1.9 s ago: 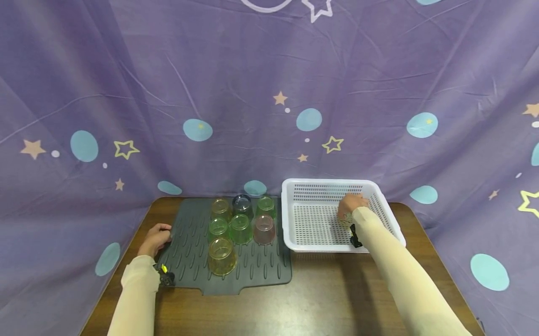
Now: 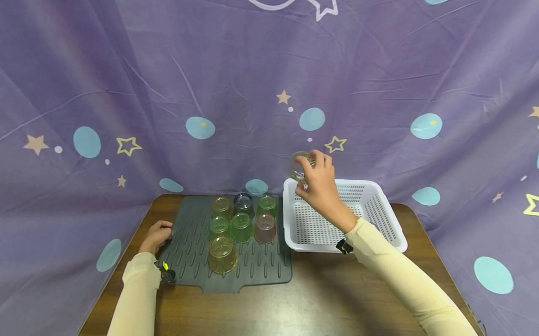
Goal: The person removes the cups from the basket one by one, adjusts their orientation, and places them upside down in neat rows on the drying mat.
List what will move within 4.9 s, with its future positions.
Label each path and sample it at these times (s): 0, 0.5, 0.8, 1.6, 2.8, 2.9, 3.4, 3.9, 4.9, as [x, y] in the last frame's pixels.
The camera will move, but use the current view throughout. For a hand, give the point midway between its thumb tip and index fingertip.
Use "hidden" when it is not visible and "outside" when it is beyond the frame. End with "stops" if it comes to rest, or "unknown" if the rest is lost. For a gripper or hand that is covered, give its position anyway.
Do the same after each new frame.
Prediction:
yellow glass cup: [302, 167] [271, 186] [253, 214] [244, 241] [246, 255] [245, 255] stops
right hand: [294, 173] [265, 195] [251, 217] [239, 246] [240, 259] [239, 259] [238, 258] [236, 257] [232, 258]

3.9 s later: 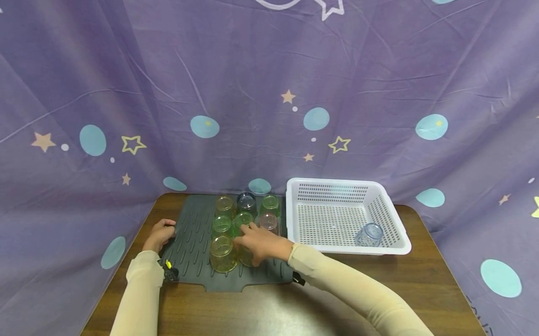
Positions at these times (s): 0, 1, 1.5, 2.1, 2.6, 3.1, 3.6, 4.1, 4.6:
pale blue glass cup: [369, 236] [369, 236] [369, 236] [369, 236] [369, 236] [369, 236] [372, 232] [370, 231] [365, 224]
right hand: [239, 257] [235, 258] [234, 258] [243, 223] [304, 188] [345, 215] [351, 224] [356, 232] [351, 226]

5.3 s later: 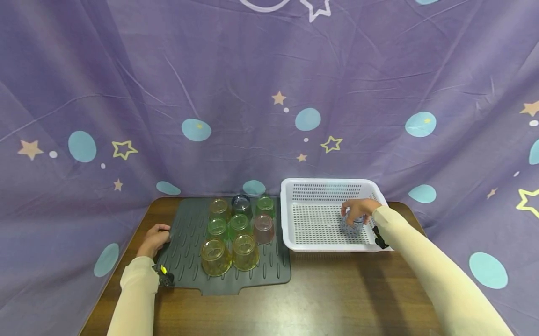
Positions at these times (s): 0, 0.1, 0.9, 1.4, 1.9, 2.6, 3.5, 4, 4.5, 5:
pale blue glass cup: [354, 217] [354, 217] [350, 216] [318, 196] [285, 204] [272, 238] [269, 252] [266, 256] stops
right hand: [341, 222] [342, 222] [337, 218] [311, 195] [279, 208] [260, 243] [256, 253] [256, 257] [254, 258] [253, 261]

